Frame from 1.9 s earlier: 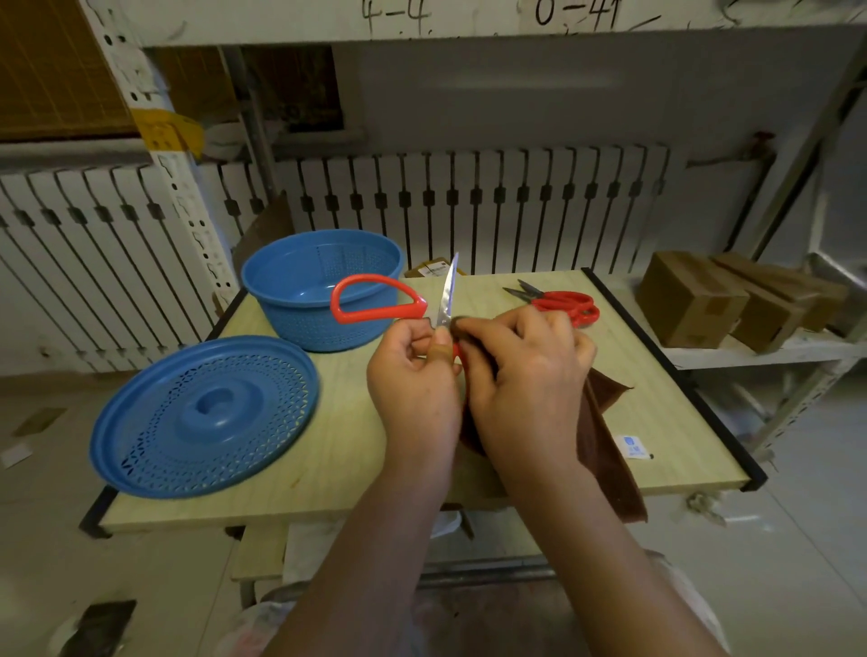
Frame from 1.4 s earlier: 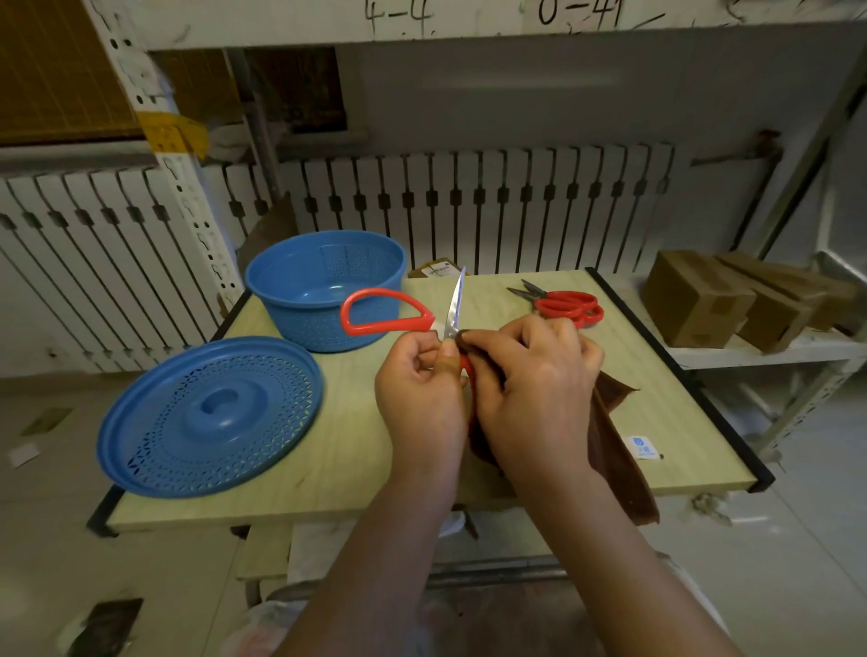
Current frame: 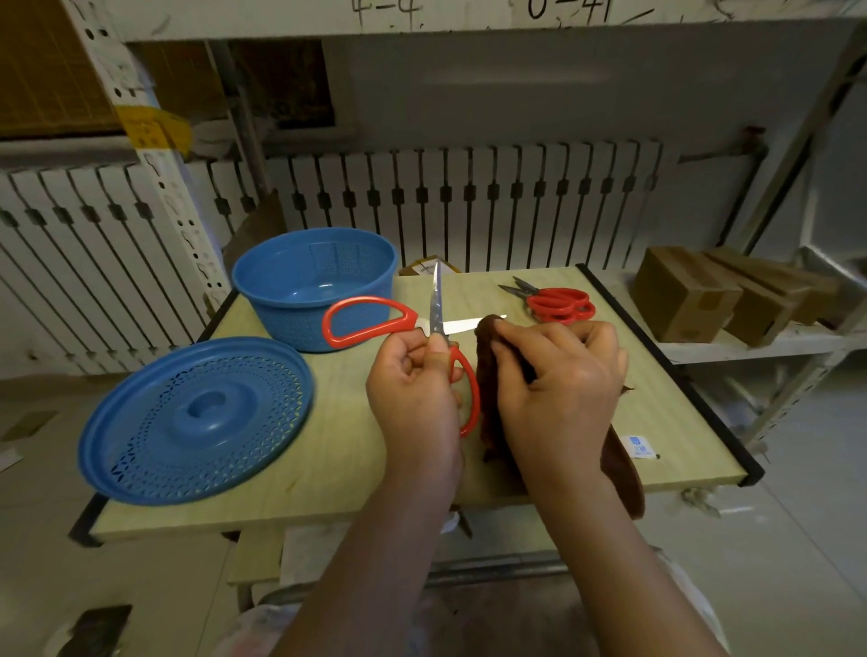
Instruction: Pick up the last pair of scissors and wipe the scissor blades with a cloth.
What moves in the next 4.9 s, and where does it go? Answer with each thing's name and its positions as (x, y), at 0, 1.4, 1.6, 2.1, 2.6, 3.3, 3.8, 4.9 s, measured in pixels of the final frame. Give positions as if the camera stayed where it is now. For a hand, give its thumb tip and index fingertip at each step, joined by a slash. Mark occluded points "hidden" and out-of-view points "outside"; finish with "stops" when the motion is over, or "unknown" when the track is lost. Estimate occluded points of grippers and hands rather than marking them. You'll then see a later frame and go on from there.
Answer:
red-handled scissors: (432, 328) (441, 323) (429, 326) (432, 320) (420, 318) (420, 304) (436, 301) (467, 307)
brown cloth: (496, 400) (598, 432) (504, 402) (601, 429) (508, 395) (537, 402) (535, 412) (520, 394)
left hand: (435, 336)/(441, 327) (446, 331)/(453, 327) (431, 331)/(438, 328) (431, 329)/(441, 331) (422, 320)/(432, 325) (417, 308)/(422, 298) (429, 304)/(438, 291) (462, 321)/(470, 309)
right hand: (504, 333)/(503, 315) (474, 338)/(467, 320) (509, 327)/(505, 308) (477, 325)/(474, 312) (510, 319)/(505, 301) (509, 308)/(488, 288) (497, 334)/(469, 316) (482, 309)/(473, 294)

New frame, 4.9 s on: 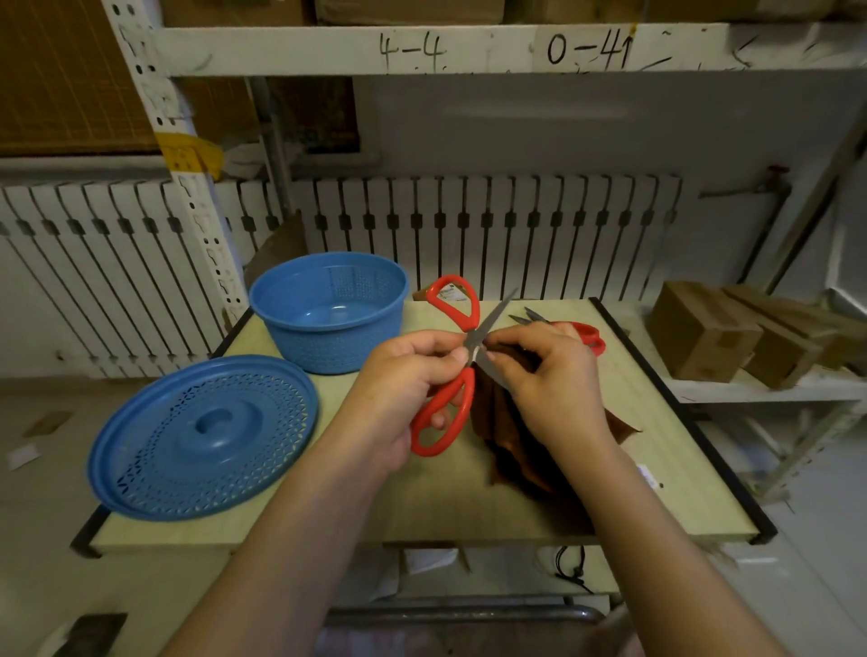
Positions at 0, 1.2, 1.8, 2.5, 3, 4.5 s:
red-handled scissors: (471, 343) (470, 352) (467, 359) (456, 370) (449, 367) (444, 357)
brown cloth: (522, 433) (519, 423) (521, 451) (594, 462) (588, 464) (581, 450)
left hand: (465, 357)/(475, 345) (466, 355)/(475, 339) (464, 363)/(473, 349) (446, 382)/(452, 361) (447, 376)/(455, 367) (444, 383)/(457, 373)
right hand: (487, 344)/(479, 329) (518, 368)/(505, 348) (497, 380)/(498, 365) (478, 375)/(482, 374) (466, 375)/(474, 370) (455, 375)/(468, 370)

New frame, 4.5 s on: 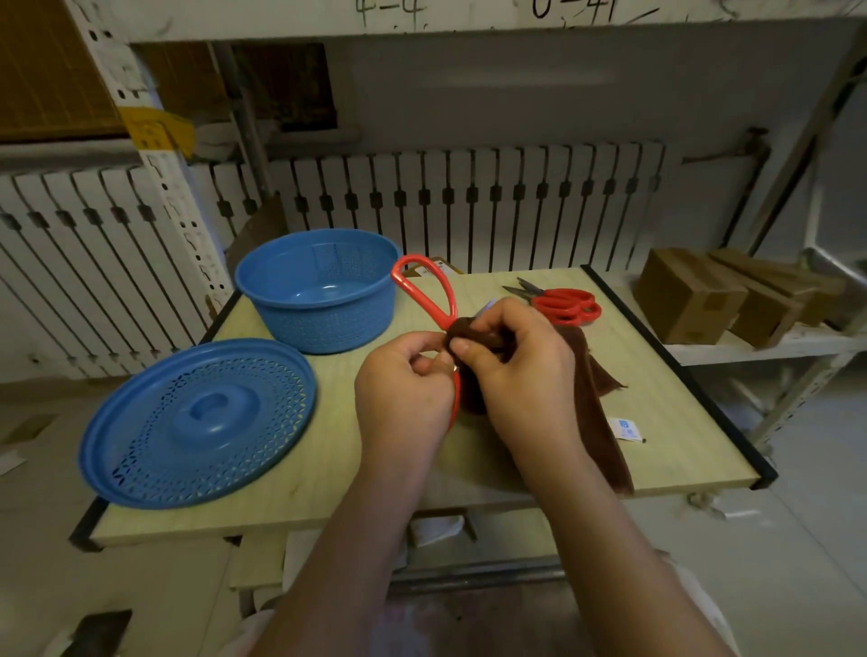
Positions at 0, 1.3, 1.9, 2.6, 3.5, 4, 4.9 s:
red-handled scissors: (446, 324) (445, 340) (447, 337) (451, 334) (436, 307) (463, 280) (458, 273)
brown cloth: (591, 406) (598, 407) (505, 392) (497, 385) (533, 383) (548, 388) (520, 415)
left hand: (447, 350)/(460, 339) (436, 351)/(450, 331) (447, 349)/(454, 327) (451, 343)/(456, 326) (437, 317)/(435, 298) (462, 288)/(465, 267) (460, 276)/(465, 257)
right hand: (459, 341)/(472, 334) (473, 333)/(485, 325) (486, 320)/(501, 311) (477, 321)/(486, 312) (530, 314)/(517, 284) (528, 273)/(544, 280) (528, 343)/(528, 337)

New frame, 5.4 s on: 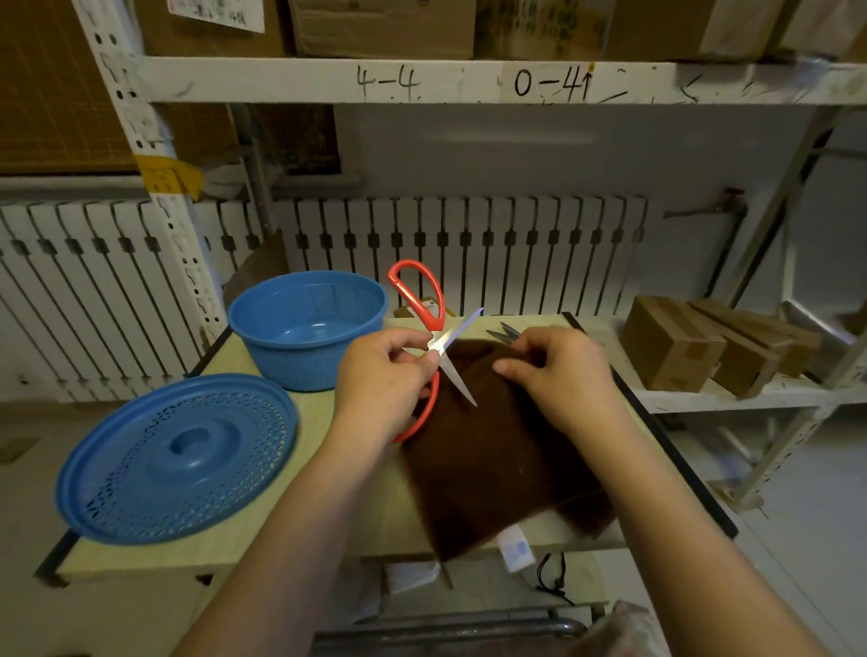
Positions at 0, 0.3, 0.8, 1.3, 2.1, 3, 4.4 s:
red-handled scissors: (438, 343) (435, 338) (420, 336) (429, 348) (439, 368) (431, 364) (424, 345)
brown cloth: (496, 447) (501, 425) (469, 434) (467, 456) (472, 457) (496, 419) (465, 461)
left hand: (440, 346)/(443, 331) (435, 341)/(441, 325) (422, 337)/(426, 323) (432, 348)/(439, 334) (436, 373)/(445, 356) (430, 367)/(439, 351) (419, 350)/(430, 336)
right hand: (493, 355)/(501, 356) (491, 333)/(493, 340) (496, 323)/(498, 331) (454, 349)/(447, 334) (474, 345)/(471, 336) (515, 337)/(511, 320) (460, 397)/(447, 394)

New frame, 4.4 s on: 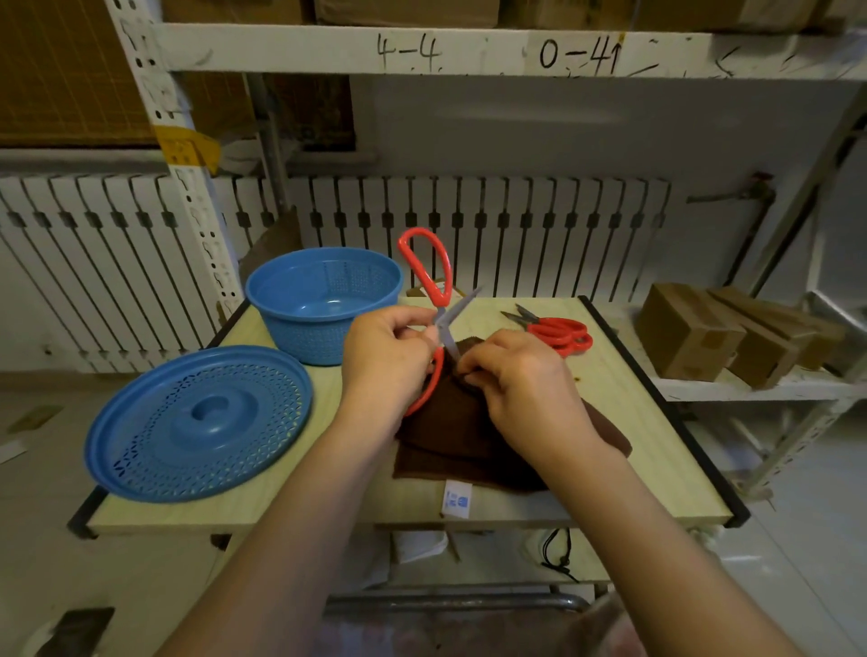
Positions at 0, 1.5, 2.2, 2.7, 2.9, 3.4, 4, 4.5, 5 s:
red-handled scissors: (442, 320) (414, 301) (433, 308) (442, 298) (430, 323) (409, 314) (420, 316) (444, 326) (446, 331)
brown cloth: (481, 433) (473, 410) (475, 428) (475, 428) (475, 428) (482, 413) (488, 413) (482, 404) (458, 408)
left hand: (436, 325)/(448, 310) (408, 305)/(410, 272) (404, 311)/(401, 299) (407, 330)/(421, 345) (421, 337)/(441, 337) (417, 337)/(414, 314) (422, 330)/(427, 306) (440, 337)/(448, 317) (438, 349)/(456, 324)
right hand: (475, 373)/(463, 370) (511, 325)/(506, 296) (480, 331)/(471, 331) (487, 347)/(481, 345) (459, 370)/(460, 364) (514, 338)/(515, 316) (505, 326)/(507, 321) (478, 328)/(481, 328) (465, 345)/(451, 345)

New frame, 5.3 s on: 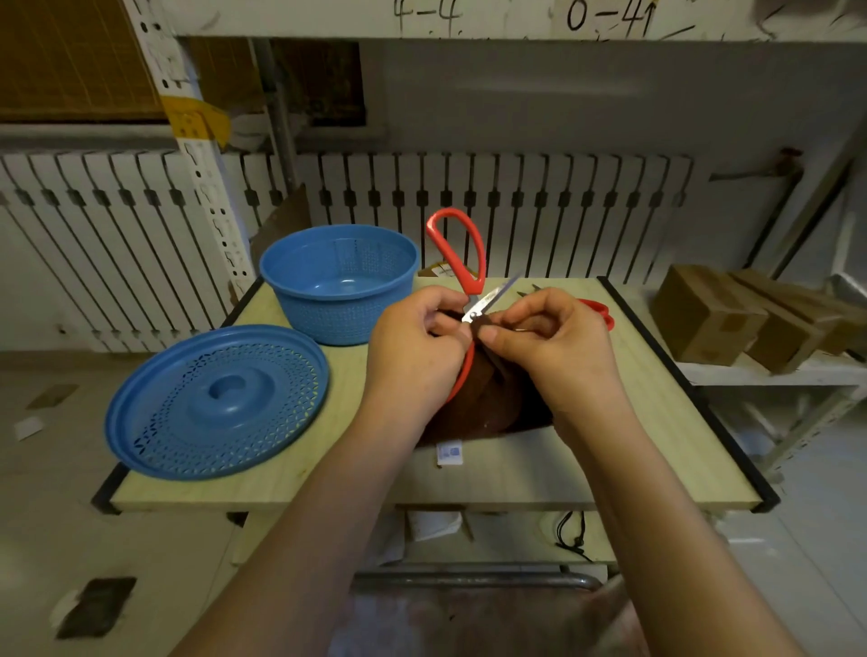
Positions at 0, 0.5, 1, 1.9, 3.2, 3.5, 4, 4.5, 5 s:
red-handled scissors: (473, 310) (481, 313) (481, 326) (487, 321) (455, 294) (445, 310) (425, 321) (435, 323) (414, 304)
brown cloth: (493, 393) (487, 407) (493, 411) (496, 416) (519, 400) (518, 396) (502, 372) (569, 391) (498, 387)
left hand: (463, 326)/(484, 301) (470, 325)/(489, 296) (476, 339)/(484, 315) (481, 333)/(490, 307) (459, 310)/(457, 288) (451, 320)/(444, 308) (438, 331)/(436, 314) (449, 333)/(446, 320) (425, 308)/(424, 301)
right hand: (480, 334)/(502, 320) (481, 332)/(485, 332) (488, 350)/(492, 346) (490, 345)/(498, 342) (547, 342)/(545, 343) (551, 344)/(550, 341) (540, 328)/(544, 325) (465, 327)/(462, 323) (529, 315)/(531, 297)

